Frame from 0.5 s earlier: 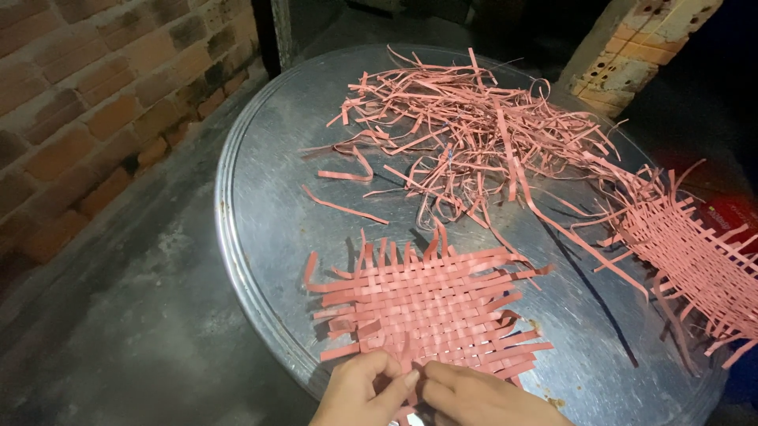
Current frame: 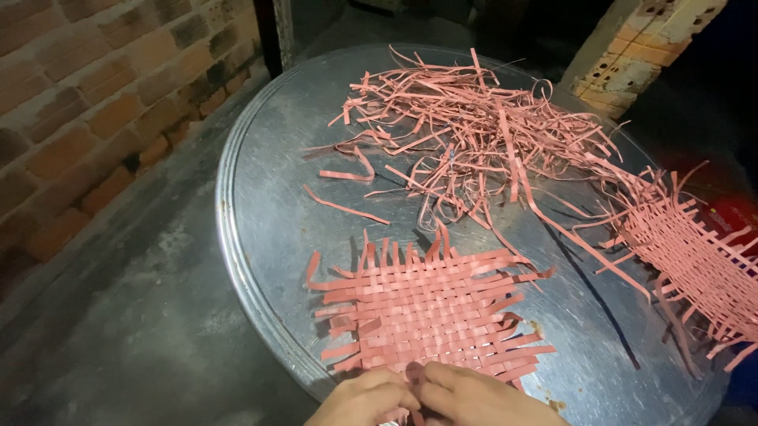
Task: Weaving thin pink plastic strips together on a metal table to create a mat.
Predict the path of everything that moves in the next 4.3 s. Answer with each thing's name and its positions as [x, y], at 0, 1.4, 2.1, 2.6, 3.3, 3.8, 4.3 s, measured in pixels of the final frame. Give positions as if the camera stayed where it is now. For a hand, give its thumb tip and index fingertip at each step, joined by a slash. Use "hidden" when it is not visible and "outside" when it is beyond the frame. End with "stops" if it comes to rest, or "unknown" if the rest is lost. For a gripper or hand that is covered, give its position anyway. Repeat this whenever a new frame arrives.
left hand: [410, 415]/[415, 414] [398, 392]/[383, 408] [368, 402]/[373, 404] [356, 399]/[369, 400] [363, 397]/[361, 382] [388, 401]/[361, 408] [367, 395]/[359, 407]
right hand: [424, 421]/[408, 389] [452, 384]/[440, 373] [425, 399]/[411, 386] [375, 412]/[370, 392] [375, 416]/[369, 402] [372, 420]/[373, 415] [392, 399]/[395, 396]

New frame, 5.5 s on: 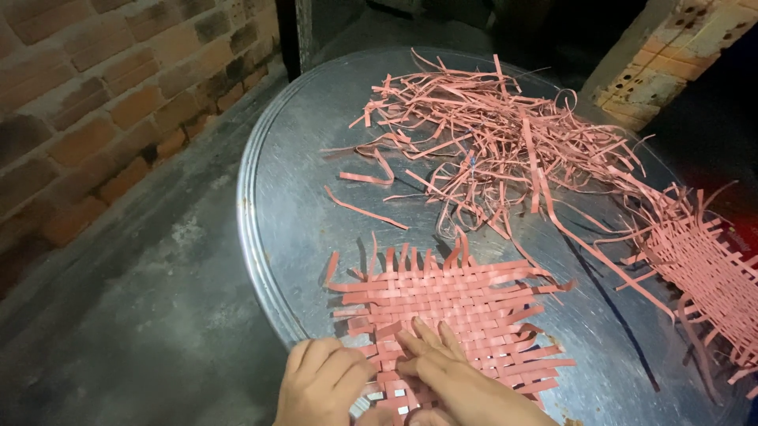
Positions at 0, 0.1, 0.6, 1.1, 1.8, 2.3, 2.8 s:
left hand: [394, 414]/[376, 374] [400, 403]/[372, 358] [402, 408]/[382, 351] [407, 401]/[386, 351] [408, 405]/[388, 358] unknown
right hand: [403, 412]/[401, 379] [404, 412]/[402, 380] [406, 402]/[407, 384] [414, 389]/[400, 378] [459, 401]/[454, 348] [456, 398]/[451, 348] [458, 395]/[453, 342]

